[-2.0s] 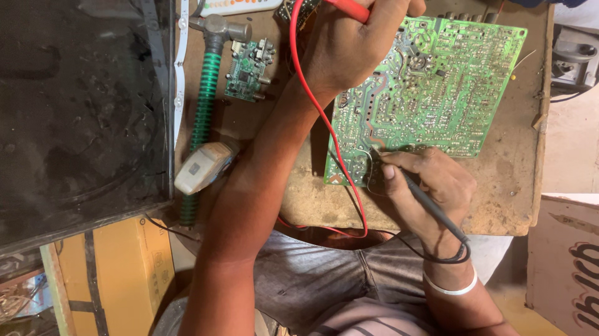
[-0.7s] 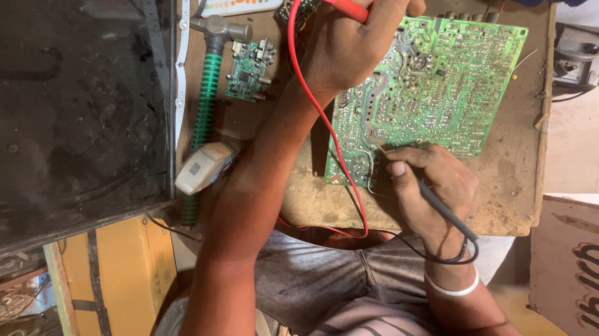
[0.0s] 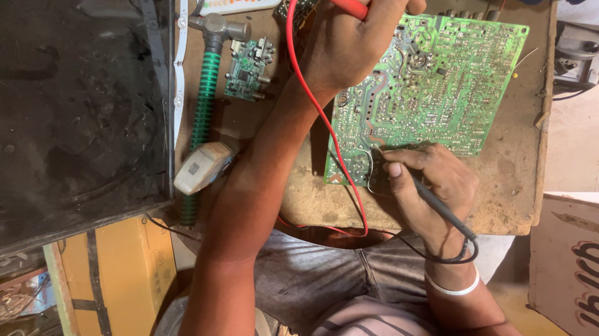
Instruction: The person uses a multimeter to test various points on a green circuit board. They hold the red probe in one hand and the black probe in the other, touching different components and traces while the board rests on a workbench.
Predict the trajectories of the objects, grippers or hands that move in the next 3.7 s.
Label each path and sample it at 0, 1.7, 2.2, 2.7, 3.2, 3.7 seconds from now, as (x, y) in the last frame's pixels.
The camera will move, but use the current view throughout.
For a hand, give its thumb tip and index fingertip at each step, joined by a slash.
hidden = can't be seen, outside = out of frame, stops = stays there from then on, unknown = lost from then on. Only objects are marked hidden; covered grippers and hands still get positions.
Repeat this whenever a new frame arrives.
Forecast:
black multimeter probe: (434, 202) (429, 205) (427, 206) (425, 206) (423, 208) (419, 205)
right hand: (389, 162)/(391, 152) (378, 168)/(385, 167) (379, 169)/(384, 168) (379, 169)/(385, 167) (373, 175)/(381, 172) (372, 174)/(378, 170)

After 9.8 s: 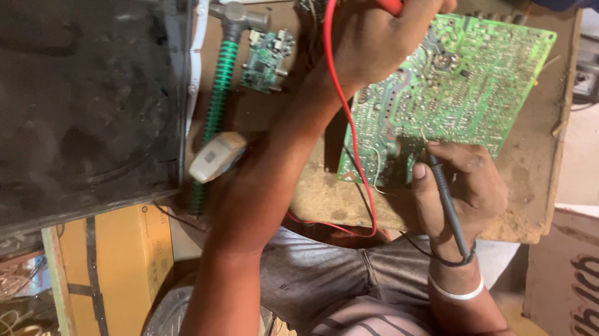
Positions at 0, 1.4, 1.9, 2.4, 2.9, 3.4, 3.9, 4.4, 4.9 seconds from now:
black multimeter probe: (446, 201) (444, 211) (441, 212) (432, 214) (436, 212) (438, 211) (567, 136) (502, 98) (513, 105)
red multimeter probe: (390, 5) (386, 3) (389, 2) (390, 2) (392, 3) (388, 2) outside outside outside
left hand: outside/(423, 18) outside/(413, 18) outside/(420, 18) outside/(434, 12) outside/(415, 20) outside/(423, 17) outside/(434, 1) stops
right hand: (420, 163)/(436, 151) (407, 167)/(407, 164) (400, 170)/(403, 166) (390, 175)/(393, 170) (392, 173)/(395, 166) (393, 172)/(395, 167) (475, 110)/(462, 112) (440, 72)/(449, 60) (440, 78)/(452, 74)

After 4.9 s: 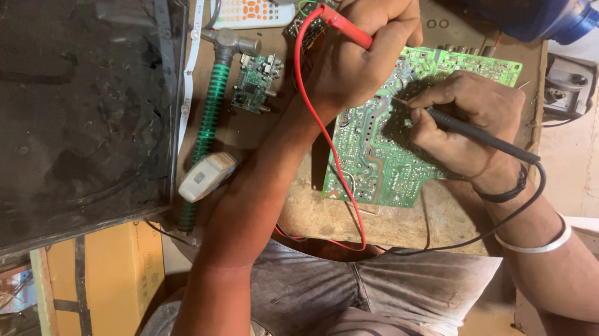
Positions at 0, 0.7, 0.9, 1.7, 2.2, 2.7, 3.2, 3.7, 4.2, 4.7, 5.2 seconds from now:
black multimeter probe: (475, 133) (473, 132) (458, 135) (472, 131) (469, 133) (476, 132) (492, 124) (479, 123) (490, 119) (488, 121) (486, 122)
right hand: (410, 108)/(421, 104) (414, 107)/(420, 105) (404, 117)/(412, 110) (414, 106)/(419, 104) (410, 110)/(415, 102) (418, 104)/(423, 99) (436, 93)/(445, 92) (425, 95)/(431, 82) (441, 86)/(446, 76) (434, 88)/(441, 75) (433, 84)/(439, 77)

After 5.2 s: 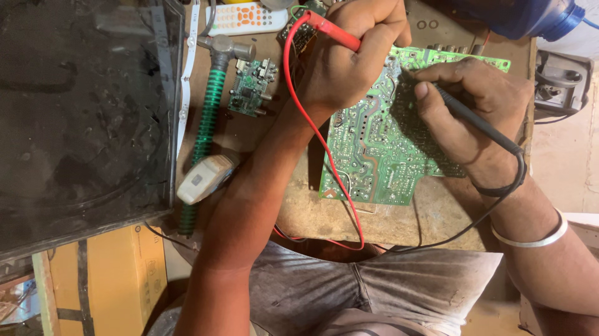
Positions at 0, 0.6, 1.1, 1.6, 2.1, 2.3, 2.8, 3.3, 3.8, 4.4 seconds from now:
black multimeter probe: (473, 118) (457, 128) (457, 126) (469, 125) (455, 127) (459, 129) (539, 98) (531, 97) (522, 109) (513, 110)
right hand: (420, 83)/(426, 75) (405, 107)/(407, 100) (404, 104)/(407, 101) (412, 101)/(413, 94) (401, 108)/(402, 102) (414, 107)/(415, 102) (498, 64)/(485, 79) (498, 74)/(472, 88) (485, 89)/(453, 94) (472, 93)/(445, 98)

